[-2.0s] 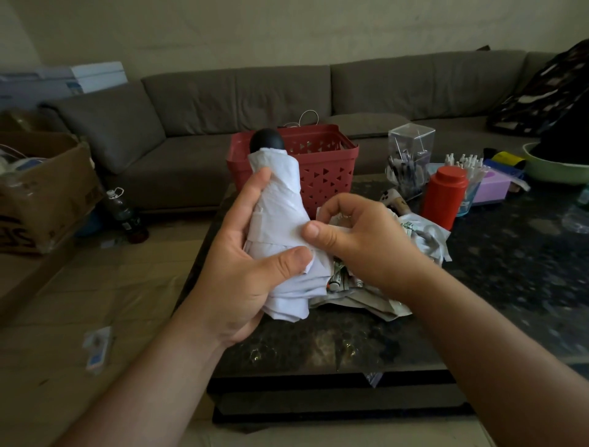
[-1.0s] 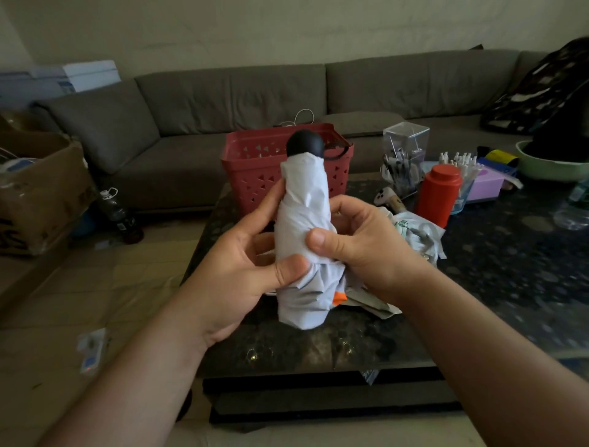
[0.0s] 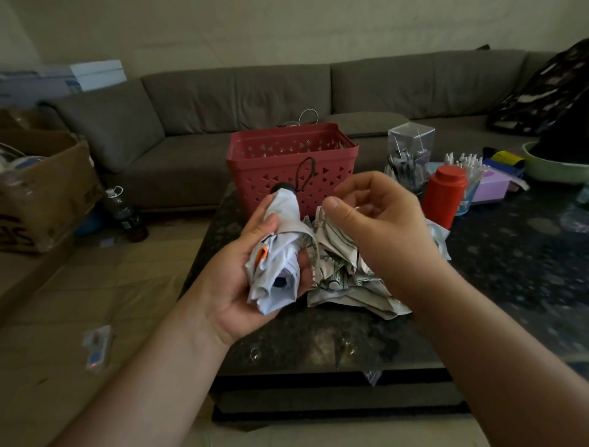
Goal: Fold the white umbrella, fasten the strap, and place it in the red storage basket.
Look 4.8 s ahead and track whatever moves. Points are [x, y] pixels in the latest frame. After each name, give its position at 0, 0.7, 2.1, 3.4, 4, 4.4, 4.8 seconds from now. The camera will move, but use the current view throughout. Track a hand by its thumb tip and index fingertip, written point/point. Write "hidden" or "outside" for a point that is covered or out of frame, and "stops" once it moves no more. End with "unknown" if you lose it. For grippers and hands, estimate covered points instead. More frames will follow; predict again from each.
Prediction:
white folding umbrella with black handle: [280, 244] [259, 229] [276, 215] [282, 238] [287, 241] [286, 237] [286, 230]
left hand: [285, 221]/[291, 197] [261, 203]/[243, 175] [280, 221]/[271, 191] [310, 236]/[288, 197] [295, 228]/[298, 203] [299, 218]/[289, 200] [320, 240]/[301, 188]
right hand: [325, 203]/[336, 202] [286, 241]/[293, 248] [292, 243]/[296, 237] [308, 204]/[315, 225] [310, 212]/[315, 235] [323, 192]/[328, 213] [302, 217]/[304, 233]

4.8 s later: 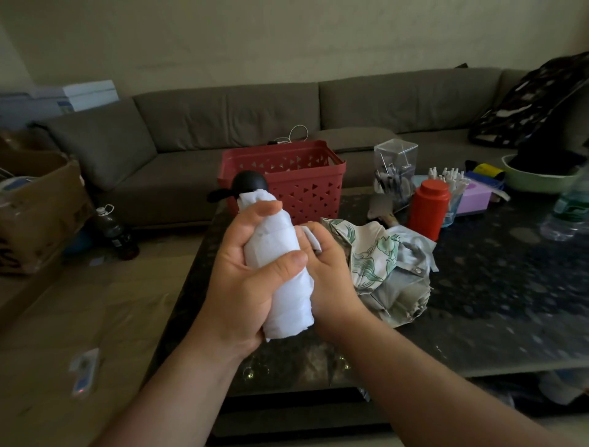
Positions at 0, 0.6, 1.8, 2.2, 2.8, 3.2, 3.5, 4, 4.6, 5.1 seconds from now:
white folding umbrella with black handle: [274, 251] [283, 241] [254, 227] [252, 227] [248, 225] [235, 216] [246, 224] [259, 227] [269, 235] [274, 233]
left hand: [306, 261]/[287, 211] [307, 252]/[253, 170] [276, 231]/[232, 185] [266, 223]/[235, 182] [259, 222]/[265, 214] [254, 219]/[264, 206] [247, 218]/[262, 205] [259, 222]/[268, 211] [288, 242]/[286, 204] [300, 252]/[306, 230]
right hand: [291, 236]/[293, 252] [293, 224]/[285, 246] [324, 203]/[337, 198] [320, 224]/[328, 220] [317, 212]/[319, 206] [268, 253]/[279, 247] [273, 252]/[276, 251] [306, 222]/[293, 206] [313, 236]/[295, 238] [303, 259]/[306, 247]

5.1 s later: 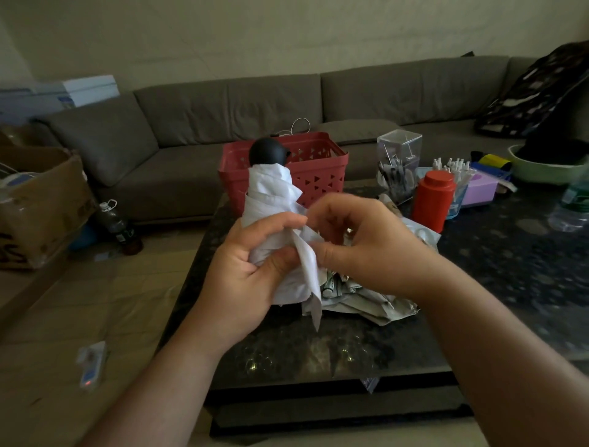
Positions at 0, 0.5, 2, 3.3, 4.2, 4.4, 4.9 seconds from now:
white folding umbrella with black handle: [274, 223] [279, 227] [252, 226] [285, 219] [283, 233] [280, 230] [263, 234]
left hand: [300, 242]/[307, 220] [298, 243]/[302, 233] [274, 231]/[262, 190] [292, 216]/[280, 164] [290, 233]/[308, 199] [289, 238]/[296, 198] [264, 224]/[276, 205]
right hand: [304, 249]/[307, 237] [305, 244]/[316, 250] [318, 231]/[325, 221] [290, 240]/[287, 240] [303, 232]/[316, 239] [302, 236]/[311, 241] [278, 250]/[297, 272]

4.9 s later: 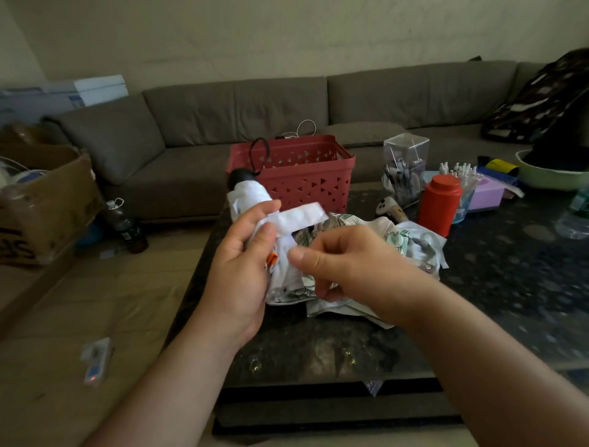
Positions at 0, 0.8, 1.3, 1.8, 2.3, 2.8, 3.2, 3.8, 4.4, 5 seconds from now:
white folding umbrella with black handle: [272, 235] [273, 236] [264, 233] [276, 234] [279, 234] [278, 233] [283, 233] [274, 228] [269, 223] [298, 230]
left hand: [274, 225]/[286, 206] [282, 229]/[288, 197] [275, 226]/[280, 198] [302, 243]/[291, 194] [322, 277]/[293, 200] [293, 246]/[289, 196] [299, 256]/[292, 196] [302, 255]/[279, 191] [299, 257]/[271, 179] [311, 231]/[289, 176]
right hand: [288, 251]/[306, 273] [291, 250]/[299, 261] [278, 270]/[288, 265] [303, 231]/[297, 217] [296, 234]/[293, 252] [292, 266]/[290, 260] [297, 256]/[300, 267] [266, 266]/[295, 278] [324, 233]/[328, 250] [308, 237]/[319, 248]

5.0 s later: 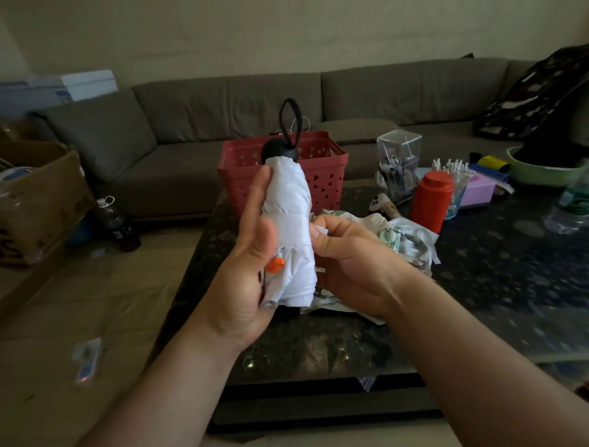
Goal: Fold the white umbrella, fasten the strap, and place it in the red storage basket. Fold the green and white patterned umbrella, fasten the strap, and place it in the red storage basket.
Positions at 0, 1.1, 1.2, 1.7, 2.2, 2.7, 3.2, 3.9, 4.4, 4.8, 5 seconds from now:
white folding umbrella with black handle: [288, 226] [272, 219] [274, 219] [283, 222] [298, 231] [314, 233] [319, 237] [314, 225] [288, 194] [275, 132] [274, 154]
left hand: [300, 226]/[279, 171] [302, 247]/[288, 197] [301, 249]/[291, 196] [314, 253]/[300, 201] [301, 248]/[287, 176] [307, 241]/[291, 178] [302, 237]/[314, 199] [303, 232]/[298, 205] [267, 156]/[254, 130] [257, 143]/[254, 127] [260, 156]/[257, 151]
right hand: [298, 233]/[310, 244] [286, 238]/[299, 246] [291, 229]/[301, 238] [308, 218]/[322, 240] [301, 223]/[290, 236] [321, 228]/[296, 227] [309, 226]/[292, 216] [302, 214]/[289, 222] [293, 214]/[293, 190] [290, 126]/[299, 117] [287, 146]/[294, 138]

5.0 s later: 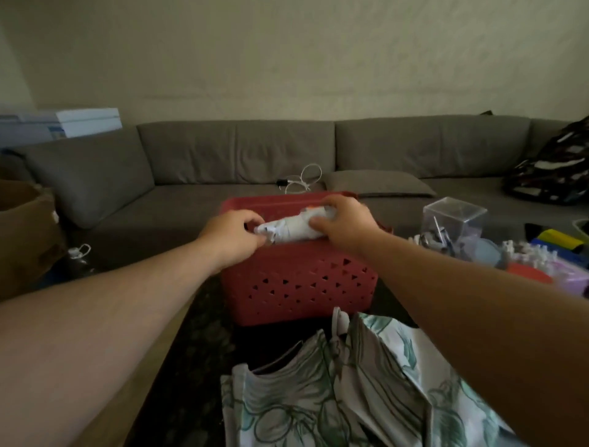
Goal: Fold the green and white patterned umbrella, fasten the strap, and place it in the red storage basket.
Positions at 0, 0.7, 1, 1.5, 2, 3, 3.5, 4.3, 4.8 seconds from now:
green and white patterned umbrella: [350, 392] [356, 405] [355, 384] [347, 377] [318, 376] [432, 333] [297, 367] [374, 401] [319, 416]
left hand: [271, 232]/[267, 222] [338, 423]/[334, 380] outside/[342, 395] outside/[365, 424] [314, 438]/[227, 352] unknown
right hand: [310, 218]/[319, 206] [371, 354]/[369, 334] outside/[388, 406] [415, 406]/[407, 430] [431, 415]/[416, 382] outside/[550, 343] outside/[438, 420] outside/[434, 401] unknown

